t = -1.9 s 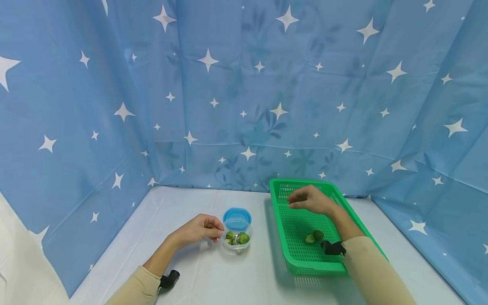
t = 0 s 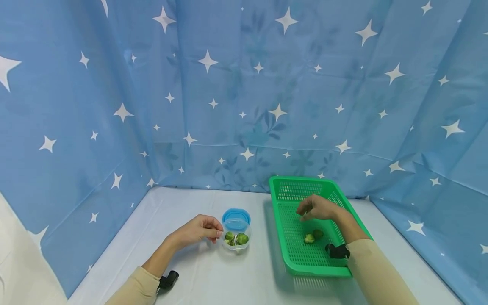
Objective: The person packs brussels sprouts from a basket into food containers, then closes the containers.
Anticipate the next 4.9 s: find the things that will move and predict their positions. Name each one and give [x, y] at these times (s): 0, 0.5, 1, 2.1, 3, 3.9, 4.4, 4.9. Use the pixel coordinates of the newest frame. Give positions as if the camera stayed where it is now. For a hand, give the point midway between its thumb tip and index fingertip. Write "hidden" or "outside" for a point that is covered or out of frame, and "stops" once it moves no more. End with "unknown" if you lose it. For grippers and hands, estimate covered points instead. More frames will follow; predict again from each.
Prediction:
light green brussels sprout: [309, 239] [309, 239] [309, 239] [307, 237] [305, 235] [298, 224] [295, 214] [292, 205]
right hand: [302, 218] [308, 226] [309, 234] [309, 239] [307, 236] [302, 226] [299, 216] [295, 207]

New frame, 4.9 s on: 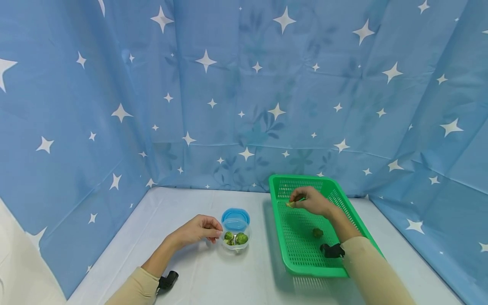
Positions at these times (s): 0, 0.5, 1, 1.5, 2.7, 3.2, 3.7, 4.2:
light green brussels sprout: [291, 204] [288, 200] [285, 201] [283, 198] [269, 185] [262, 186] [252, 194] [247, 201]
right hand: [294, 206] [291, 202] [287, 203] [286, 199] [274, 186] [266, 187] [256, 194] [251, 202]

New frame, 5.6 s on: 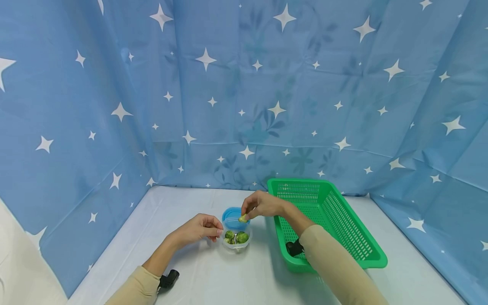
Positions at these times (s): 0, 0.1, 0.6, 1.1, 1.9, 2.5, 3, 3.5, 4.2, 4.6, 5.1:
light green brussels sprout: [243, 218] [243, 220] [243, 222] [242, 223] [236, 229] stops
right hand: [247, 219] [247, 221] [246, 223] [246, 224] [247, 223] [247, 219] [248, 211] [253, 203] [274, 198] [282, 198] [290, 197]

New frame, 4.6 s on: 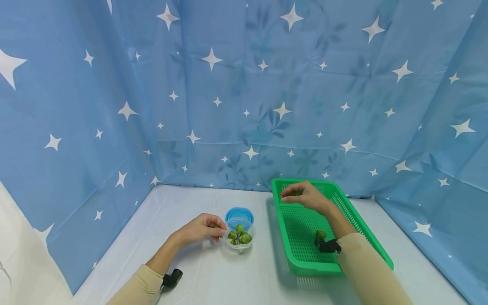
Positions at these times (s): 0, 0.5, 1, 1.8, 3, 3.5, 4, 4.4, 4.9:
right hand: [286, 199] [295, 198] [300, 204] [309, 214] [321, 234] stops

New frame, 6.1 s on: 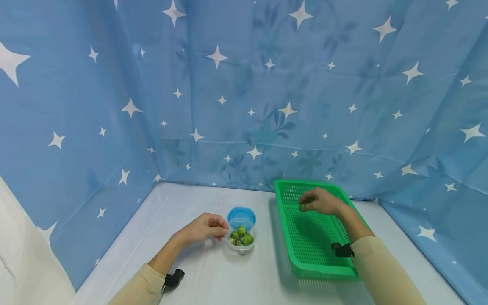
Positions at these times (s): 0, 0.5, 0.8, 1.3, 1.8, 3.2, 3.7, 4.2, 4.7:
dark green brussels sprout: [303, 207] [296, 205] [292, 202] [280, 192] [267, 194] [243, 195] [238, 199] [239, 210] [236, 224]
right hand: [304, 207] [297, 206] [294, 203] [281, 195] [270, 195] [246, 196] [241, 200] [240, 211] [238, 227]

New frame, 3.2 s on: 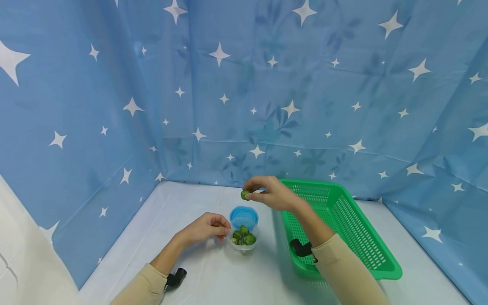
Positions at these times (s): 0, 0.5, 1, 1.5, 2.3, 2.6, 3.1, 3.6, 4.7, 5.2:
dark green brussels sprout: [246, 195] [240, 199] [241, 210] [238, 224] [238, 234] stops
left hand: [233, 232] [233, 231] [233, 232] [233, 232] [233, 231] [233, 232] [234, 232] [233, 232] [233, 231] [229, 213]
right hand: [248, 195] [243, 199] [242, 211] [240, 227] [242, 236] [242, 237] [242, 238] [242, 238] [231, 188] [231, 186]

